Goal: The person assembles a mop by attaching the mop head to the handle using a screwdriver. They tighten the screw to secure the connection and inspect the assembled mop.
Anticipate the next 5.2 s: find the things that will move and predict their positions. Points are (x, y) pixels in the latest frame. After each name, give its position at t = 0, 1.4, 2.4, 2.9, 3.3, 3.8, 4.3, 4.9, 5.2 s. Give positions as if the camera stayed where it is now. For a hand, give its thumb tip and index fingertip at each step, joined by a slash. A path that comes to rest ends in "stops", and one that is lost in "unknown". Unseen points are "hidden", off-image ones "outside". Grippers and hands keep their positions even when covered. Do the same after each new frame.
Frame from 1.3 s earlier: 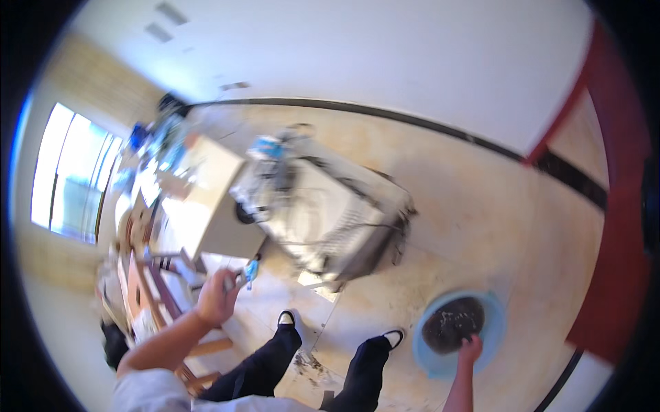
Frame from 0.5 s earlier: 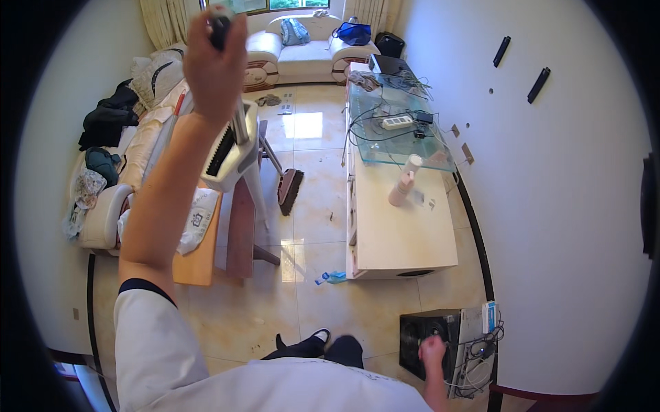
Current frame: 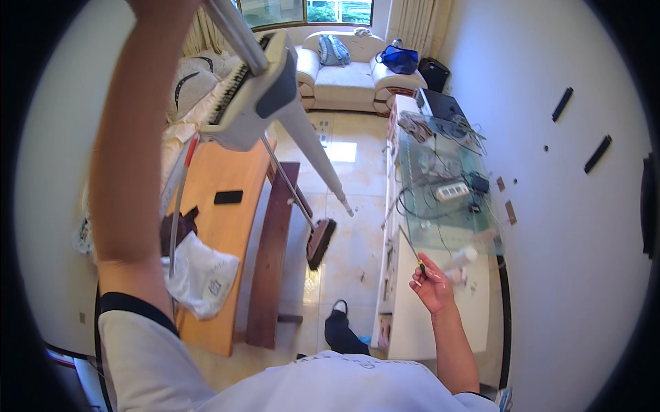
mop handle with white wringer: (263, 88) (287, 22) (279, 15) (288, 16) (301, 34) (307, 63) (304, 64) (301, 68) (295, 65)
green-handled screwdriver: (417, 259) (323, 31) outside (297, 1) (318, 25) (328, 56) (326, 58) (326, 64) (325, 64)
right hand: (427, 268)/(420, 259) (330, 33)/(321, 29) (296, 3)/(291, 2) (309, 4)/(301, 3) (327, 30)/(321, 25) (332, 58)/(329, 57) (329, 60)/(326, 59) (330, 63)/(325, 66) (329, 64)/(325, 67)

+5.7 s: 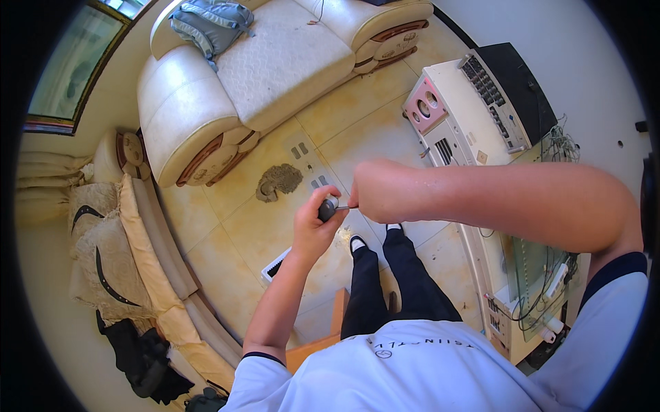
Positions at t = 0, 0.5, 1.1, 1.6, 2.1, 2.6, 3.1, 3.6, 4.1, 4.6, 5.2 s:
mop handle with white wringer: (278, 266) (274, 263) (280, 267) (278, 265) (276, 264) (272, 249) (256, 244) (245, 251) (262, 241) (263, 246) (250, 252)
green-handled screwdriver: (346, 207) (343, 212) (347, 215) (343, 219) (340, 220) (340, 222) (346, 207) (329, 203) (320, 210) (307, 201) (315, 201)
left hand: (346, 212)/(337, 195) (332, 208)/(326, 190) (349, 217)/(342, 205) (332, 223)/(338, 208) (332, 224)/(337, 213) (326, 220)/(332, 212) (312, 204)/(317, 178) (297, 200)/(288, 191) (297, 196)/(296, 176) (293, 196)/(294, 177) (310, 196)/(307, 181)
right hand: (375, 203)/(363, 212) (366, 222)/(347, 215) (383, 213)/(384, 215) (369, 212)/(364, 219) (364, 215)/(360, 223) (363, 226)/(351, 225) (363, 215)/(344, 209) (343, 209)/(327, 200) (351, 223)/(318, 206) (349, 219)/(314, 199) (354, 221)/(340, 218)

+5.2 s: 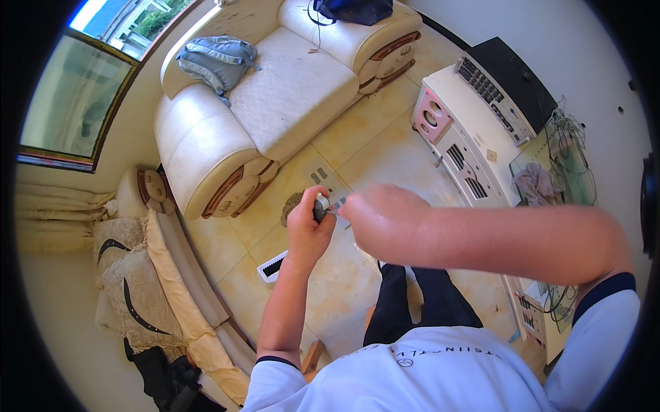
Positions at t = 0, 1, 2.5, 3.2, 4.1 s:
mop handle with white wringer: (278, 267) (269, 276) (298, 211) (304, 205) (320, 233)
green-handled screwdriver: (335, 212) (367, 187) (323, 164) (329, 169) (361, 181)
left hand: (330, 211)/(326, 197) (325, 222)/(295, 180) (260, 157)/(286, 192) (271, 155)/(293, 189) (313, 199)/(334, 221)
right hand: (371, 226)/(359, 225) (358, 216)/(366, 212) (333, 169)/(351, 185) (339, 177)/(360, 186) (389, 184)/(397, 195)

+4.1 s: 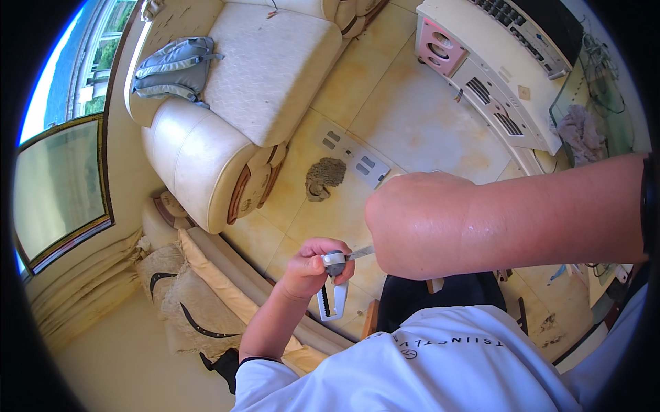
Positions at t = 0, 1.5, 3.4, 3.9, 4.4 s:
green-handled screwdriver: (364, 251) hidden hidden (410, 227) (421, 195)
left hand: (314, 262)/(349, 264) (338, 280)/(357, 281) (367, 263)/(381, 257) (386, 240)/(383, 251) (379, 207)/(378, 225)

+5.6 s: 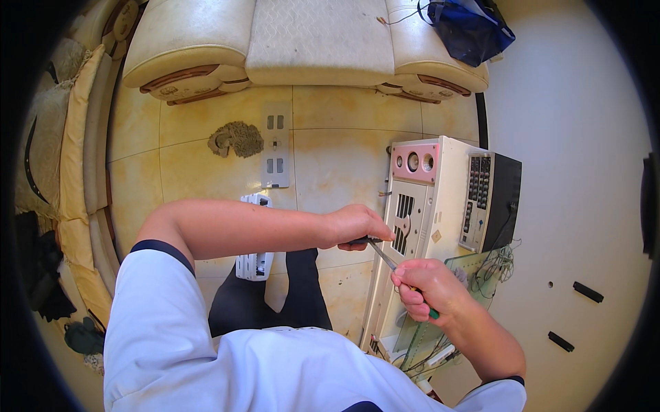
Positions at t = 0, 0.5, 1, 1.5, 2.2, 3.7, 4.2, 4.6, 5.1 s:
mop handle with white wringer: (256, 260) (269, 253) (286, 240) (277, 244) (271, 240) (283, 240) (291, 232) (312, 233) (311, 232)
green-handled screwdriver: (396, 270) (390, 254) (382, 238) (400, 242) (386, 242) (390, 251) (387, 240) (380, 229) (359, 218)
left hand: (393, 234)/(377, 240) (399, 216)/(381, 223) (410, 193)/(391, 204) (397, 206)/(382, 214) (396, 211)/(381, 218) (392, 213)/(377, 217) (401, 200)/(386, 208) (408, 181)/(389, 199) (394, 153)/(383, 189)
right hand: (400, 277)/(400, 283) (394, 262)/(390, 271) (381, 247)/(375, 256) (398, 244)/(395, 249) (389, 250)/(386, 260) (395, 258)/(390, 264) (393, 246)/(386, 257) (379, 241)/(376, 246) (357, 227)/(353, 229)

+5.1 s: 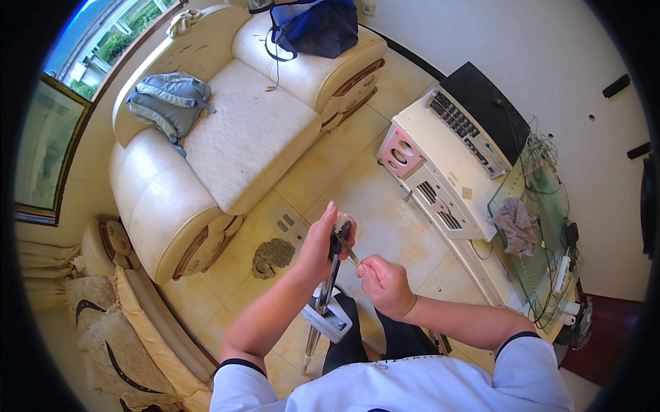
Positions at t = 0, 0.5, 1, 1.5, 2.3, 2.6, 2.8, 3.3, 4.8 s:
mop handle with white wringer: (324, 301) (321, 303) (312, 304) (302, 302) (297, 294) (296, 290) (295, 288) (296, 286) (282, 285)
green-handled screwdriver: (357, 262) (351, 256) (345, 259) (334, 257) (330, 254) (330, 248) (331, 247) (328, 245) (344, 250)
left hand: (331, 203)/(351, 230) (338, 245)/(347, 211) (326, 233)/(337, 213) (311, 235)/(326, 214) (307, 224)/(320, 209) (306, 224)/(321, 209) (306, 220)/(323, 206) (306, 214)/(328, 207) (276, 216)/(301, 232)
right hand: (360, 269)/(360, 272) (356, 266)/(354, 272) (349, 266)/(347, 274) (340, 265)/(337, 274) (335, 257)/(333, 270) (334, 251)/(334, 263) (334, 248)/(332, 261) (332, 245)/(330, 257) (335, 255)/(340, 258)

